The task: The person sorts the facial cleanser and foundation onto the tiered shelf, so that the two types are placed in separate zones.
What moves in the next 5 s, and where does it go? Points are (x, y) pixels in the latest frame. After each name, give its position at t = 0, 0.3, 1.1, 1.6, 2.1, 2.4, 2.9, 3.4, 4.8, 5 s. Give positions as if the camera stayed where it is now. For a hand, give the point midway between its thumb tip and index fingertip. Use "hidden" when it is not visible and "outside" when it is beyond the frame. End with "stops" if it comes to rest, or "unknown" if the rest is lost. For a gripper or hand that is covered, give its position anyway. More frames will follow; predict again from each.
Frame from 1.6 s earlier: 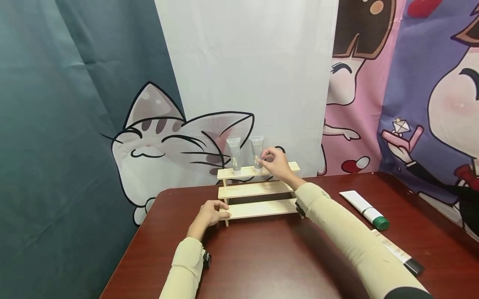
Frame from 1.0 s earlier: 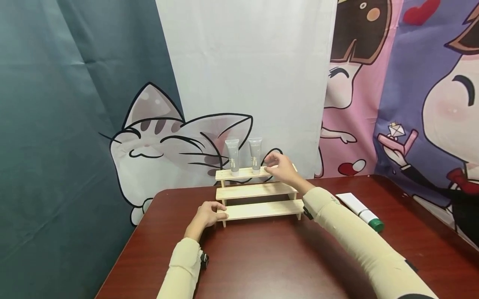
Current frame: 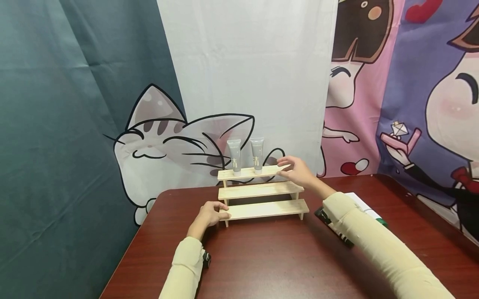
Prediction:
right hand: (277, 168) (283, 171) (299, 179) (306, 183) (320, 187) (329, 190) (340, 195) (348, 196) (358, 204) (357, 206)

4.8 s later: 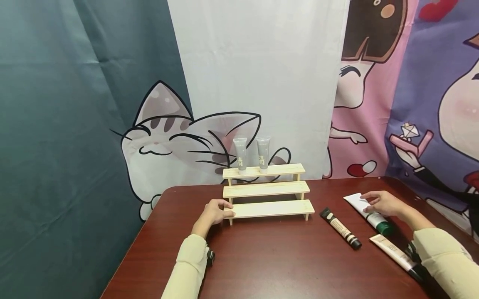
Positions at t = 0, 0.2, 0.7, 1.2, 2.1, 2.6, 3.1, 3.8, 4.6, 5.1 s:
white cleanser tube with green cap: (369, 213) (368, 213) (368, 213) (366, 211) (353, 201) (346, 194) (337, 188) (322, 178) (309, 169) (301, 162)
right hand: (365, 206) (364, 208) (362, 210) (359, 207) (346, 194) (341, 187) (334, 181) (320, 170) (309, 160) (300, 154)

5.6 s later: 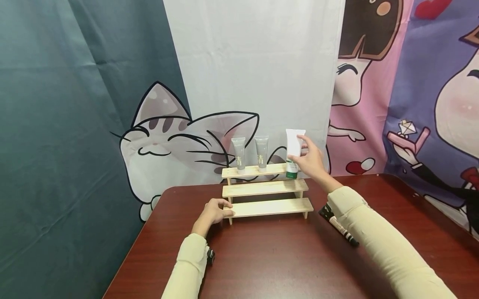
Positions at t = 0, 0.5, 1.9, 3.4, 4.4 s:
white cleanser tube with green cap: (293, 154) (288, 150) (283, 148) stops
right hand: (294, 146) (288, 142) (286, 143) (296, 157) (316, 185)

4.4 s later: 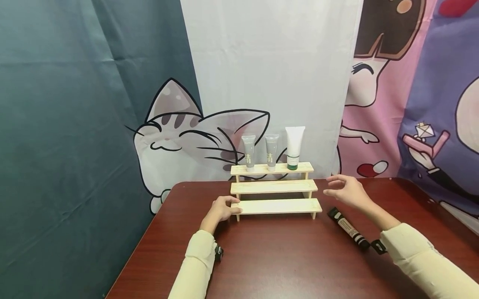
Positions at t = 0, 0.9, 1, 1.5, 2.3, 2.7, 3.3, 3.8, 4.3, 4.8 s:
slim black and beige foundation tube: (349, 228) (349, 228) (349, 228) (348, 228) (343, 222) (338, 218) (327, 214) (312, 203) (303, 201) (293, 195)
right hand: (326, 186) (342, 215) (342, 219) (341, 226) (337, 219) (331, 215) (320, 206) (307, 199) (297, 195) (290, 191)

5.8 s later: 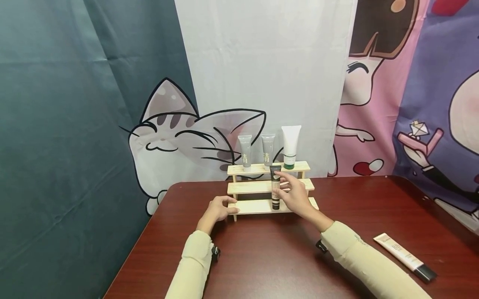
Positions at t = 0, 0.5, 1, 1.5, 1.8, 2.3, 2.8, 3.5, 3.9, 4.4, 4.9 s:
slim black and beige foundation tube: (275, 188) (269, 180) (264, 175) (260, 173) stops
right hand: (273, 182) (267, 175) (263, 170) (259, 167) (259, 171) (259, 173) (260, 178) (275, 187) (289, 193) (307, 204) (336, 214)

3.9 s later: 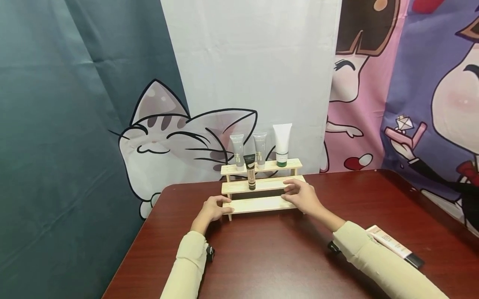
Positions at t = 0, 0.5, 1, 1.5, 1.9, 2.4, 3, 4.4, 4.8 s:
peach BB cream tube with black cap: (394, 247) (394, 247) (394, 247) (394, 247) (394, 245) (382, 243) (369, 242) (321, 202) (312, 196)
right hand: (282, 191) (299, 200) (328, 209) (360, 223) (374, 233) (366, 232) (351, 231) (317, 190) (310, 184)

